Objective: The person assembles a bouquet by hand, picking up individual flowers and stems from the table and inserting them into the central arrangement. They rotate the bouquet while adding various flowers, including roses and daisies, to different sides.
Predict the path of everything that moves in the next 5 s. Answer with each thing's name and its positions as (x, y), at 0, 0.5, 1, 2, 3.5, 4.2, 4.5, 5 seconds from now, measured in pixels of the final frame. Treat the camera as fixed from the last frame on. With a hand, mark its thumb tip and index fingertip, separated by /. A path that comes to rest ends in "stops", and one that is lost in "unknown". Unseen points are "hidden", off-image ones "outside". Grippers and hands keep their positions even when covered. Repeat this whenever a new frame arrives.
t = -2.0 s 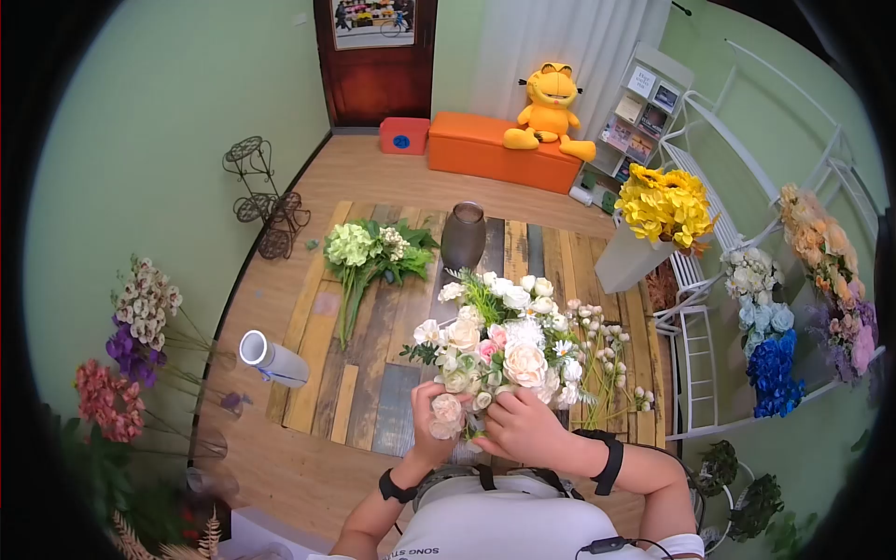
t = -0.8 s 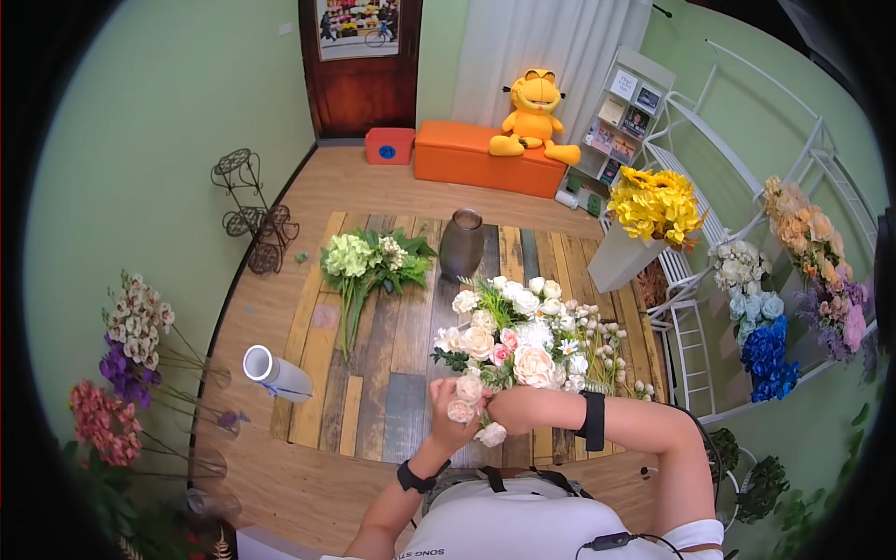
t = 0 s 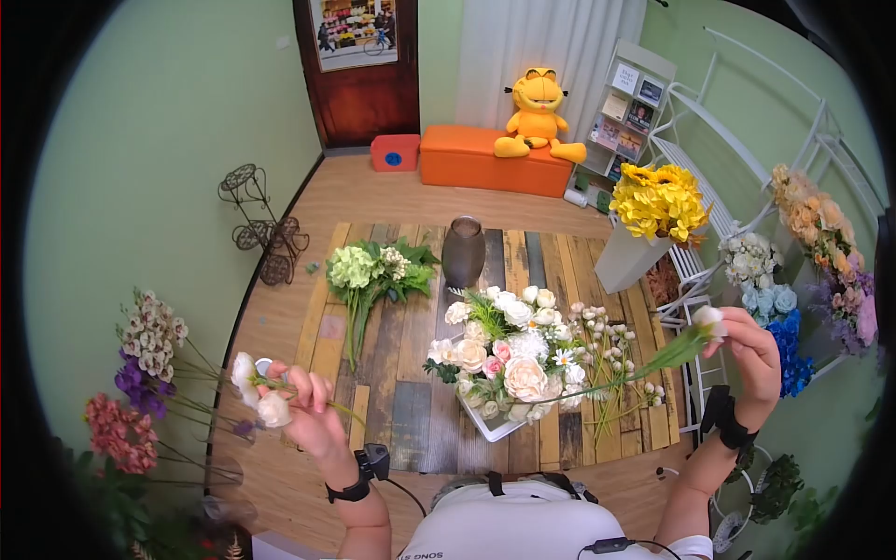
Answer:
blush peony sprig: (277, 395) (398, 367) (406, 381) (406, 381) (406, 381) hidden hidden hidden
white bud stem with leaf: (675, 350) (742, 340) (693, 348) (583, 354) hidden hidden hidden hidden
left hand: (261, 384)/(281, 369) (413, 380)/(393, 363) (446, 400)/(427, 382) (479, 432)/(478, 416) (485, 359)/(486, 359) (477, 423)/(457, 398) (461, 426)/(449, 410) (463, 422)/(449, 411)
right hand: (733, 352)/(714, 325) (779, 355)/(770, 321) (727, 349)/(719, 339) (604, 340)/(597, 336) (538, 325)/(529, 290) (580, 311)/(564, 305) (560, 367)/(559, 373) (547, 372)/(553, 376)

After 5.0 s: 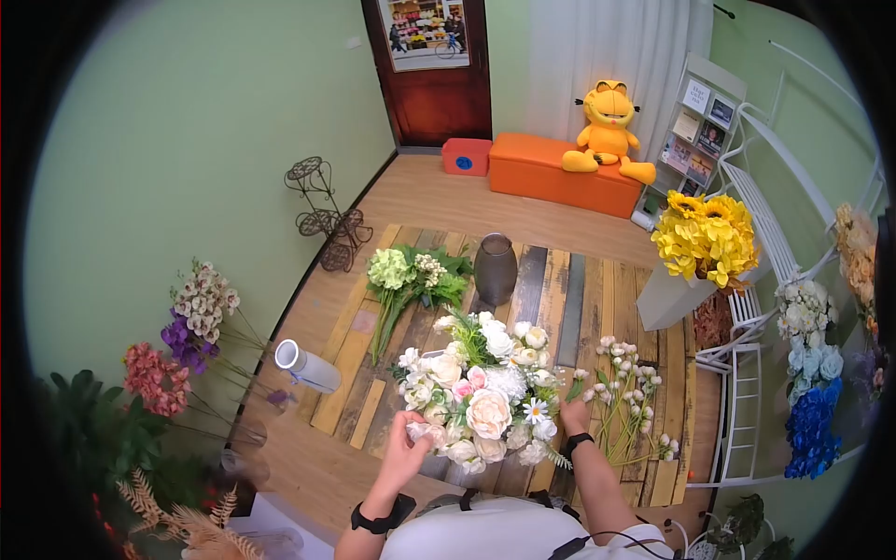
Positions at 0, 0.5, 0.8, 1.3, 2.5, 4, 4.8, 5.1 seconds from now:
pale pink rose with leaf: (577, 389) (597, 368) (715, 303) (615, 320) (581, 361) (488, 393) (469, 409) (461, 415)
left hand: (431, 435)/(420, 422) (452, 434)/(418, 416) (454, 426)/(423, 392) (444, 420)/(436, 402) (415, 406)/(422, 390) (414, 409)/(419, 391) (411, 405)/(413, 389) (407, 410)/(411, 390)
right hand: (560, 403)/(567, 408) (582, 380)/(585, 384) (691, 328)/(688, 325) (570, 336)/(570, 325) (537, 364)/(540, 351) (502, 394)/(494, 385) (518, 387)/(507, 373) (635, 366)/(627, 367)

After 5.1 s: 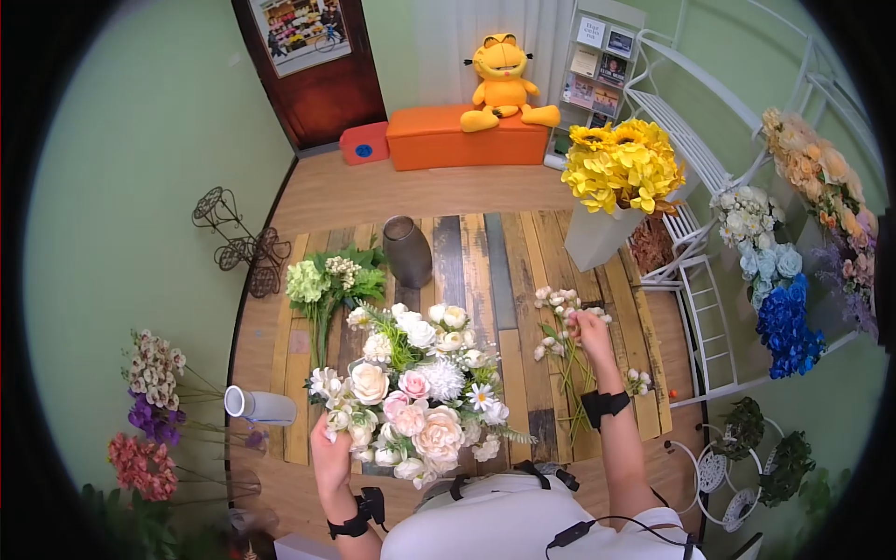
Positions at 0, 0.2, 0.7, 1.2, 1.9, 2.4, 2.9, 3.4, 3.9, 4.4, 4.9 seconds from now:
pale pink rose with leaf: (406, 417) (404, 420) (414, 426) (420, 424) (418, 421) (423, 419) (423, 417) (421, 417) (421, 427) (405, 430) (405, 436)
pale pink peony sprig: hidden (582, 323) (582, 323) (560, 314) (432, 274) (303, 390) (251, 431) (298, 433) (350, 424) (425, 395) (424, 394)
right hand: (578, 314)/(569, 316) (579, 347)/(579, 349) (570, 333)/(567, 339) (565, 319)/(565, 326) (527, 314)/(512, 312) (427, 404)/(432, 392) (429, 384)/(413, 354) (442, 402)/(424, 388) (445, 414)/(434, 408) (562, 341)/(563, 336) (600, 358)/(612, 356)

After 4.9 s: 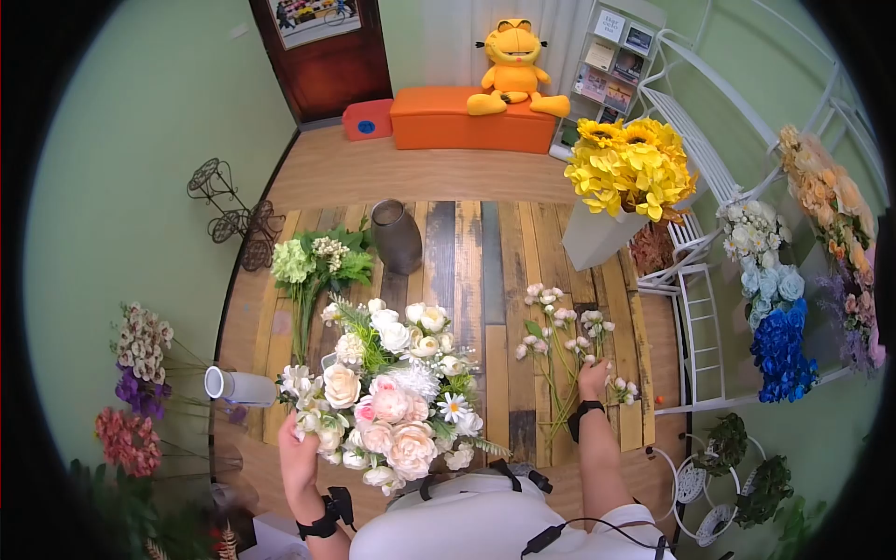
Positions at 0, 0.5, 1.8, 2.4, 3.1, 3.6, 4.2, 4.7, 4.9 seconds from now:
white and pink mixed bouquet: (386, 393) (386, 392) (375, 400) (369, 399) (372, 399) (374, 398) (387, 393) stops
white bud stem with leaf: (540, 336) (540, 336) (540, 336) (540, 336) (540, 336) (540, 336) (540, 336) (540, 336) (565, 325)
pale pink rose with leaf: (377, 435) (389, 433) (406, 424) (405, 426) (405, 425) (405, 424) (399, 432) stops
pale pink peony sprig: (393, 402) (406, 402) (411, 387) hidden hidden hidden (407, 394) stops
pale pink peony sprig: (591, 343) (584, 339) (352, 309) (277, 416) (274, 465) (306, 430) (355, 420) stops
right hand: (588, 363)/(600, 362) (591, 351)/(593, 355) (386, 317)/(380, 317) (370, 409)/(347, 387) (362, 432)/(346, 425) (355, 390)/(346, 385) (554, 303)/(545, 301) (549, 364)/(553, 367) (570, 334)/(568, 336)

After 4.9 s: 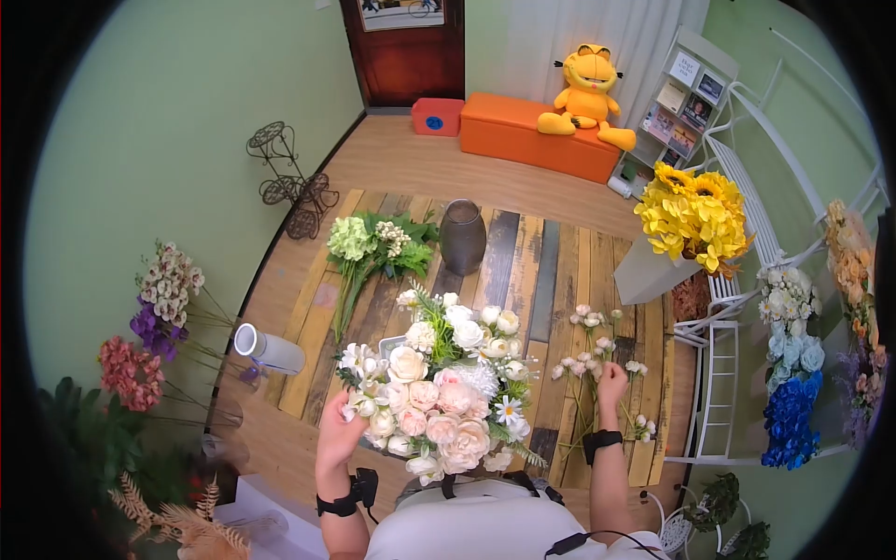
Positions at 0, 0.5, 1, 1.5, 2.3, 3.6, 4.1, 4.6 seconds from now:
white bud stem with leaf: (606, 354) (660, 255) (522, 254) (449, 333) (426, 367) (443, 359) stops
left hand: (371, 407)/(371, 390) (375, 408)/(374, 389) (374, 410)/(377, 391) (372, 411)/(376, 388) (371, 409)/(377, 389) (374, 406)/(375, 388) (371, 406)/(372, 388) (384, 427)/(369, 383)
right hand: (608, 363)/(605, 365) (599, 299)/(584, 302) (464, 327)/(464, 332) (448, 373)/(444, 361) (450, 355)/(420, 323) (476, 341)/(473, 335) (566, 385)/(570, 385) (571, 384)/(573, 385)

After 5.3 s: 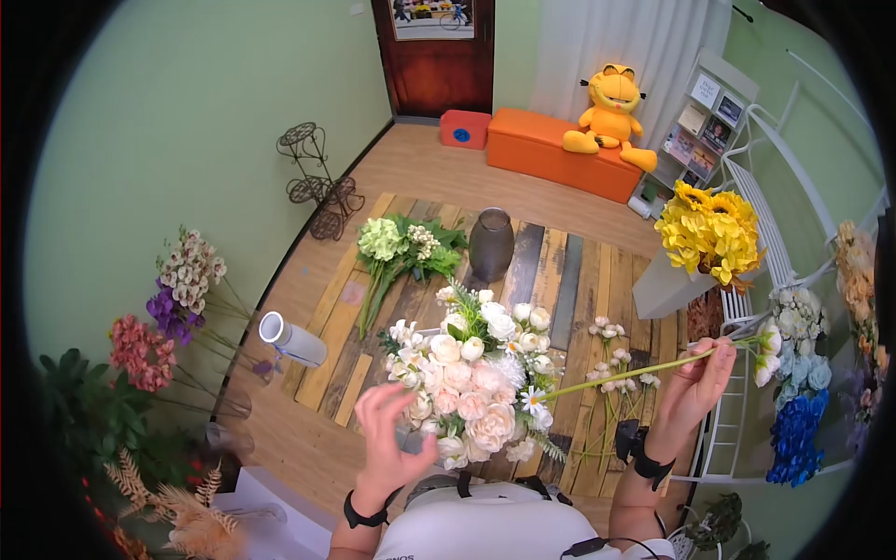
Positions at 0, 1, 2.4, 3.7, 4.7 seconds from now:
pale pink peony sprig: (721, 353) (551, 410) (499, 408) (490, 399) (479, 411)
left hand: (435, 434)/(409, 390) (473, 455)/(482, 419) (474, 454)/(480, 422) (442, 435)/(440, 395) (418, 390)/(416, 367)
right hand: (727, 347)/(717, 346) (526, 407)/(528, 389) (504, 429)/(501, 407) (545, 337)/(521, 334) (550, 354)/(531, 339)

